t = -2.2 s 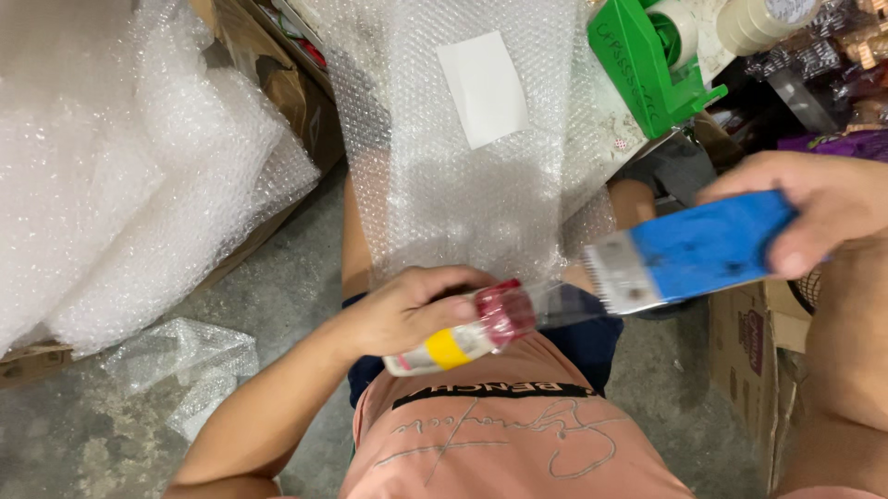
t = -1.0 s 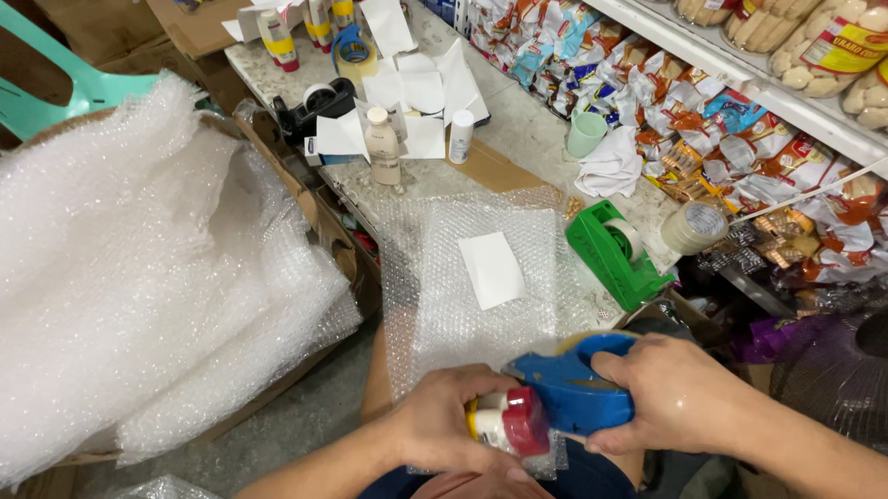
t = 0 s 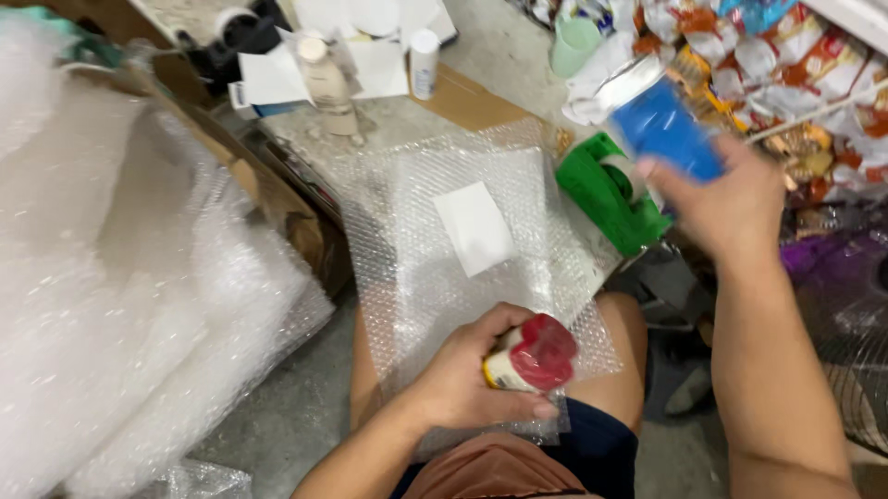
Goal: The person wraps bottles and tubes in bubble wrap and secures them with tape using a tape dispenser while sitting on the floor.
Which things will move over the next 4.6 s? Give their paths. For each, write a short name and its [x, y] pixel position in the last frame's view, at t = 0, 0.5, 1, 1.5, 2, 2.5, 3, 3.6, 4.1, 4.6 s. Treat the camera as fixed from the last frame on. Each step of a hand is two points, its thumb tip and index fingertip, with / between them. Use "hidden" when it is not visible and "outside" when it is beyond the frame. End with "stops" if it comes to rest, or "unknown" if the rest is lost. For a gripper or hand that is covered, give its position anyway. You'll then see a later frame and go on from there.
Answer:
bundle of red-capped tubes with yellow band: [524, 358] [487, 338] [511, 235] [559, 242] [582, 248] [471, 311] [472, 302] [480, 312] [476, 326] [481, 306]
blue handheld tape dispenser: [663, 128] [635, 119] [629, 152] stops
white paper slip: [473, 227] [473, 227] [473, 227] [461, 211] [479, 317] [460, 351] [460, 351] [460, 351] hidden hidden
bubble wrap sheet: [472, 277] [472, 277] [472, 277] [472, 277] [472, 277] [464, 273] [465, 279] [467, 271] [475, 295] [470, 278]
left hand: [548, 415]/[542, 328] [493, 324]/[490, 296] [529, 250]/[492, 195] [465, 256]/[457, 257] [416, 346]/[438, 338] [445, 413]/[458, 397] [447, 445]/[457, 426] [472, 422]/[459, 393] [474, 388]/[478, 372] [463, 284]/[462, 276]
right hand: [644, 176]/[682, 164] [626, 130]/[645, 131] [503, 297]/[507, 227] [541, 260]/[533, 251] [558, 290]/[575, 234] [502, 335]/[481, 290] [501, 330]/[482, 285] [505, 342]/[482, 290] [492, 361]/[481, 302] [554, 251]/[552, 226]

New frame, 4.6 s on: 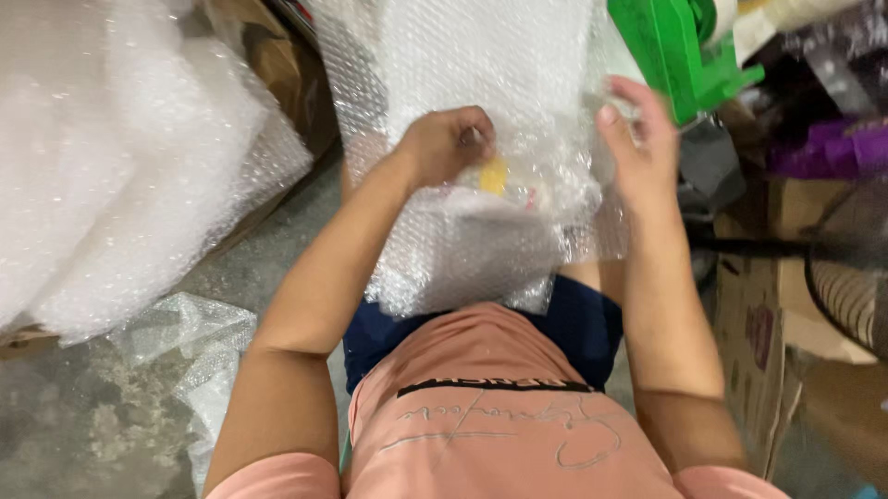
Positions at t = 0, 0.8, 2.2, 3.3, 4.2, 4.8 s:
bundle of red-capped tubes with yellow band: [499, 180] hidden [507, 65] hidden hidden [527, 171]
bubble wrap sheet: [493, 146] [514, 87] [500, 73] [499, 23] [511, 156] [512, 167]
left hand: [483, 151]/[483, 141] [506, 151]/[488, 133] [498, 25]/[493, 11] [505, 44]/outside [513, 212]/[502, 131] [498, 207]/[507, 162]
right hand: [604, 113]/[608, 83] [517, 122]/[519, 131] [521, 24]/[526, 42] [495, 149]/[517, 125] [559, 122]/[593, 95] outside

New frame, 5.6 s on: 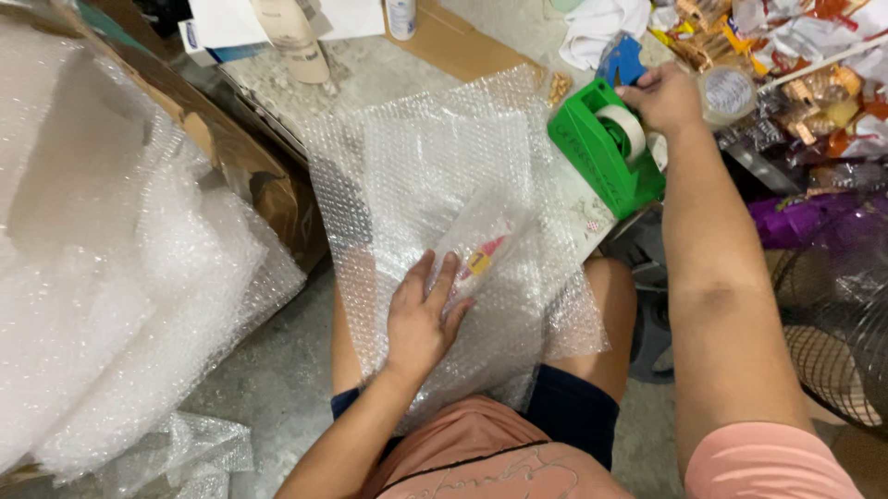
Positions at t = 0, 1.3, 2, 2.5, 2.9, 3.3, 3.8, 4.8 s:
bundle of red-capped tubes with yellow band: [479, 261] [467, 262] [461, 253] [432, 246] [449, 239] [479, 294] [442, 299] hidden
blue handheld tape dispenser: [627, 64] [463, 371] [500, 332] [529, 229] [482, 249] [482, 249] [482, 249] [604, 373]
bubble wrap sheet: [479, 247] [466, 253] [460, 250] [439, 214] [446, 239] [476, 291] [440, 302] [460, 291]
left hand: [469, 303]/[450, 256] [460, 300]/[389, 242] [458, 299]/[441, 241] [457, 291]/[386, 216] [472, 334]/[366, 272] [456, 346]/[432, 301] [449, 351]/[422, 280] [482, 319]/[451, 259]
right hand: [618, 89]/[643, 78] [522, 348]/[515, 289] [553, 333]/[517, 284] [571, 228]/[575, 180] [505, 273]/[504, 240] [512, 314]/[517, 251] [482, 329]/[474, 286] [635, 407]/[617, 321]

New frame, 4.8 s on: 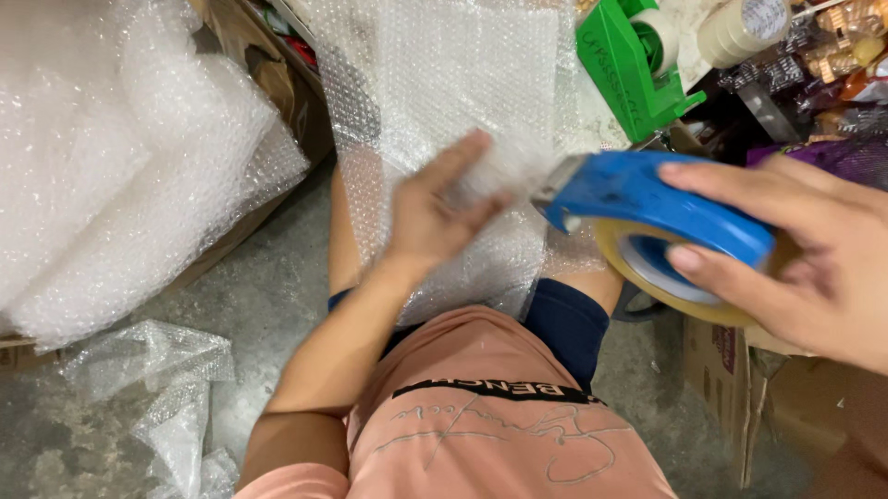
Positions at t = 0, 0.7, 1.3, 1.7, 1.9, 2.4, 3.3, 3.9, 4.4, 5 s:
blue handheld tape dispenser: [659, 222] [586, 243] [582, 236] [654, 225] [592, 252] [598, 203] [538, 114] [538, 114] [538, 114] [636, 83]
bubble wrap sheet: [493, 177] [480, 196] [471, 181] [477, 200] [482, 213] [469, 189] [501, 198] [463, 181] [469, 193] [500, 177]
left hand: [511, 208]/[487, 142] [497, 232]/[478, 163] [488, 211]/[466, 144] [525, 275]/[510, 179] [509, 247]/[449, 144] [470, 204]/[461, 150] [509, 253]/[446, 152] [493, 230]/[426, 148] [479, 214]/[399, 126] [521, 197]/[511, 134]
right hand: [679, 263]/[672, 178] [575, 267]/[569, 199] [579, 292]/[541, 269] [662, 264]/[657, 177] [621, 310]/[609, 232] [591, 267]/[560, 248] [516, 166]/[519, 152] [529, 194]/[515, 153] [487, 194]/[498, 157] [634, 124]/[678, 46]

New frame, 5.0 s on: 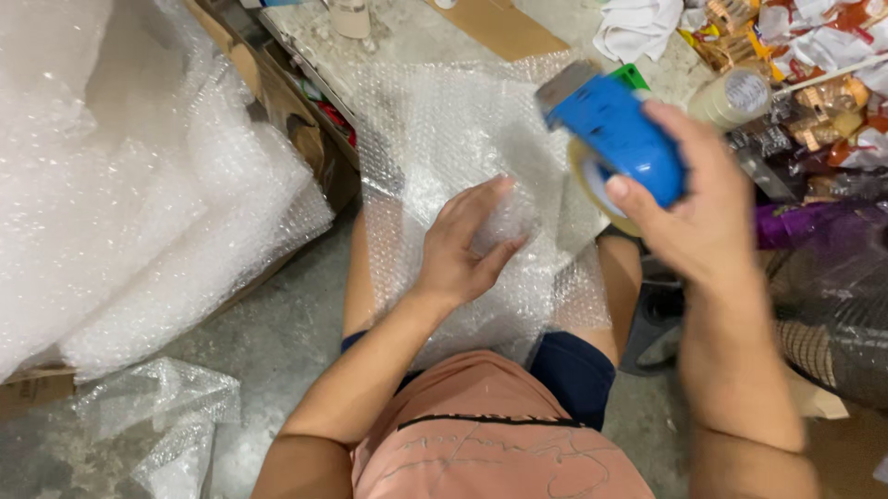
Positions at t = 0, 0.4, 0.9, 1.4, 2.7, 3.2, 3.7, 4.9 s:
blue handheld tape dispenser: [615, 146] [622, 257] [591, 254] [629, 229] [556, 249] [526, 163] stops
bubble wrap sheet: [502, 219] [504, 232] [478, 202] [483, 220] [458, 218] [429, 214] [512, 242] [489, 242]
left hand: [521, 238]/[512, 182] [525, 244]/[517, 188] [486, 209]/[484, 172] [514, 242]/[450, 162] [462, 235]/[409, 150] [452, 249]/[400, 192] [519, 257]/[498, 210] [500, 221]/[487, 219]
right hand: [617, 177]/[651, 115] [618, 282]/[616, 204] [549, 323]/[520, 266] [637, 249]/[627, 165] [565, 288]/[529, 244] [513, 222]/[501, 194] [524, 284]/[532, 217] [531, 255]/[541, 213]

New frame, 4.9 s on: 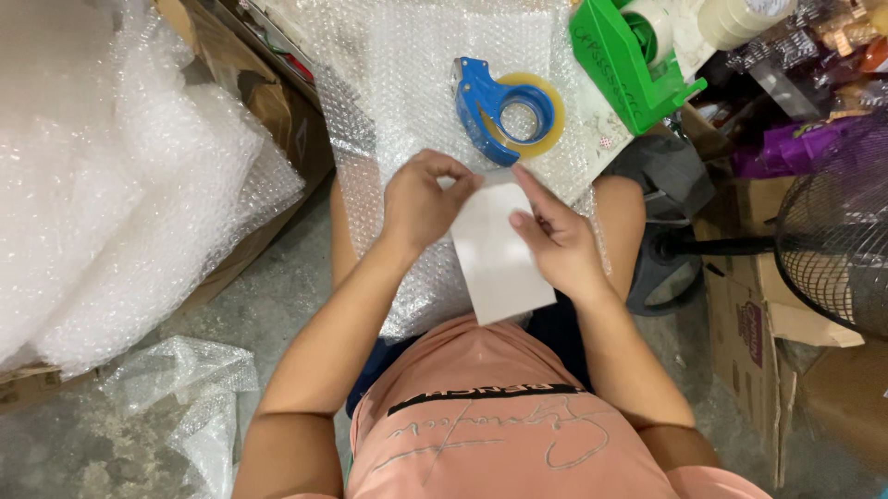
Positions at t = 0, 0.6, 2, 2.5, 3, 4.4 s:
white paper slip: [499, 249] [503, 256] [496, 210] [492, 209] [488, 206] [476, 188]
bubble wrap sheet: [465, 208] [447, 208] [480, 217] [478, 216] [475, 214] [467, 209]
left hand: [476, 183]/[463, 182] [514, 213]/[512, 173] [482, 262]/[494, 222] [481, 261]/[490, 217] [479, 261]/[486, 214] [464, 245]/[475, 218]
right hand: [511, 218]/[518, 170] [560, 219]/[554, 164] [686, 83]/[694, 82] [679, 80]/[683, 82] [693, 72]/[691, 74] [497, 211]/[531, 237]

